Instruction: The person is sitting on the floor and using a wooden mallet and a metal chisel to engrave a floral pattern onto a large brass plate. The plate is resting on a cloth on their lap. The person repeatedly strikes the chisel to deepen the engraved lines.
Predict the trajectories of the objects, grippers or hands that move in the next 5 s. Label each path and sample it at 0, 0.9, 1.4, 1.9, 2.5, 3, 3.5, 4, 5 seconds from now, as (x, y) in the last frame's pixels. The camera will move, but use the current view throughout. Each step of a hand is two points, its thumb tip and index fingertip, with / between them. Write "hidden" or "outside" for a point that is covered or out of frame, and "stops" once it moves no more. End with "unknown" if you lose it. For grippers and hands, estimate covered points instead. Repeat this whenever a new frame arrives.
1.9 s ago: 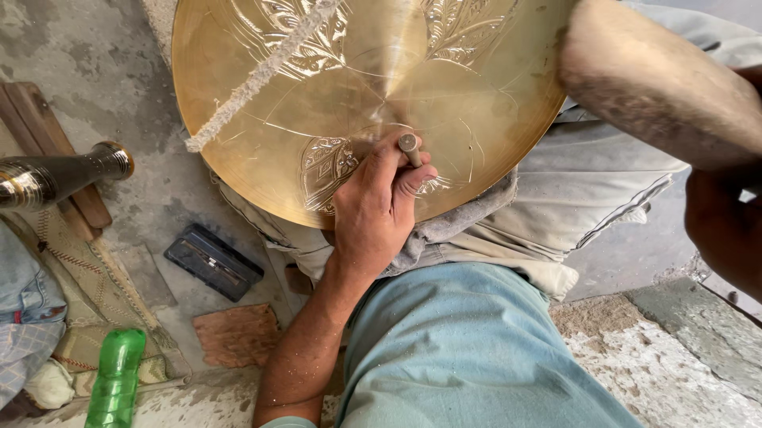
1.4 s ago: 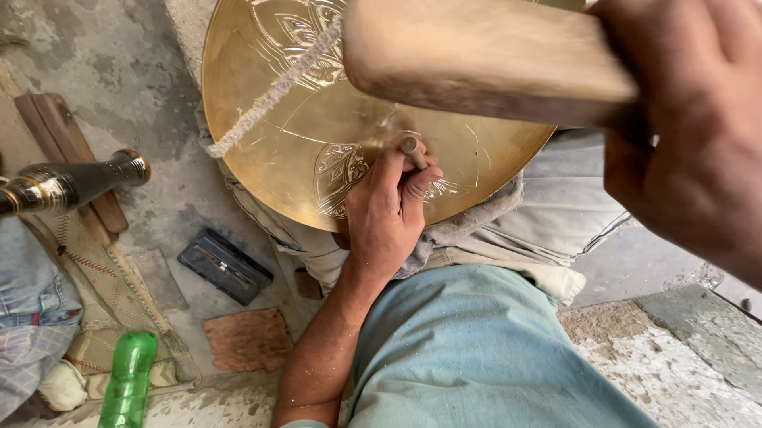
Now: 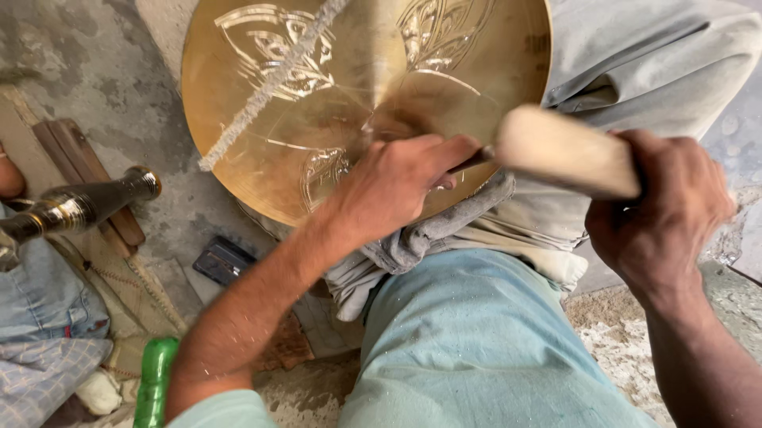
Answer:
wooden mallet: (595, 164) (503, 80) (533, 89) (599, 193) (666, 196) (555, 139) (555, 62) (441, 100) (493, 108)
metal chisel: (467, 163) (403, 155) (419, 153) (475, 178) (488, 190) (421, 168) (389, 161) (395, 171) (402, 169)
left hand: (453, 168)/(478, 143) (425, 167)/(407, 156) (436, 166)/(420, 145) (453, 185)/(484, 166) (463, 194)/(499, 177) (437, 170)/(422, 156) (411, 168)/(391, 152) (416, 170)/(398, 171) (424, 170)/(403, 169)
right hand: (611, 172)/(623, 142) (606, 104)/(564, 42) (625, 115)/(604, 49) (624, 220)/(633, 175) (608, 197)/(632, 175) (630, 161)/(611, 111) (582, 115)/(536, 60) (522, 94)/(459, 43) (585, 98)/(541, 49)

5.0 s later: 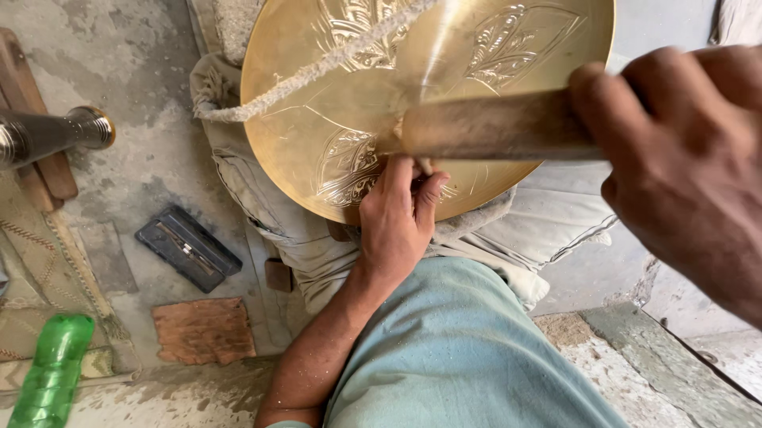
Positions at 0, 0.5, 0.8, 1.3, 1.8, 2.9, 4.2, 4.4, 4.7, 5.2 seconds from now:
wooden mallet: (536, 126) (650, 191) (663, 187) (659, 159) (646, 114) (627, 109) (521, 142) (546, 85) (527, 119) (561, 109)
metal chisel: (424, 168) (498, 180) (466, 147) (414, 160) (420, 162) (315, 170) (401, 164) (413, 163) (414, 160) (413, 168)
left hand: (446, 173)/(424, 168) (476, 196)/(511, 169) (475, 168)/(484, 137) (432, 175)/(420, 135) (433, 178)/(423, 144) (345, 172)/(315, 152) (432, 179)/(420, 158) (429, 173)/(414, 149) (432, 171)/(413, 146) (432, 176)/(416, 152)
right hand: (620, 134)/(598, 81) (622, 209)/(652, 183) (638, 222)/(670, 195) (609, 209)/(648, 181) (595, 153)/(602, 110) (617, 167)/(611, 102) (611, 136)/(595, 84) (621, 132)/(609, 47) (617, 136)/(589, 73) (624, 136)/(609, 70)

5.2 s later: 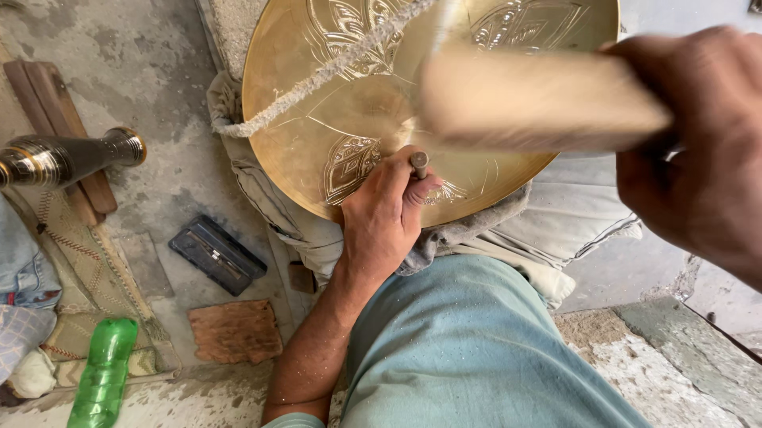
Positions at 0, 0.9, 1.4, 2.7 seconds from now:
wooden mallet: (566, 101) (519, 125) (545, 58) (507, 118)
left hand: (438, 176)/(420, 154) (439, 176)/(415, 167) (430, 175)/(411, 158) (428, 175)/(407, 174)
right hand: (635, 125)/(613, 57) (614, 127)/(572, 64) (598, 109)/(585, 17) (595, 116)/(568, 63)

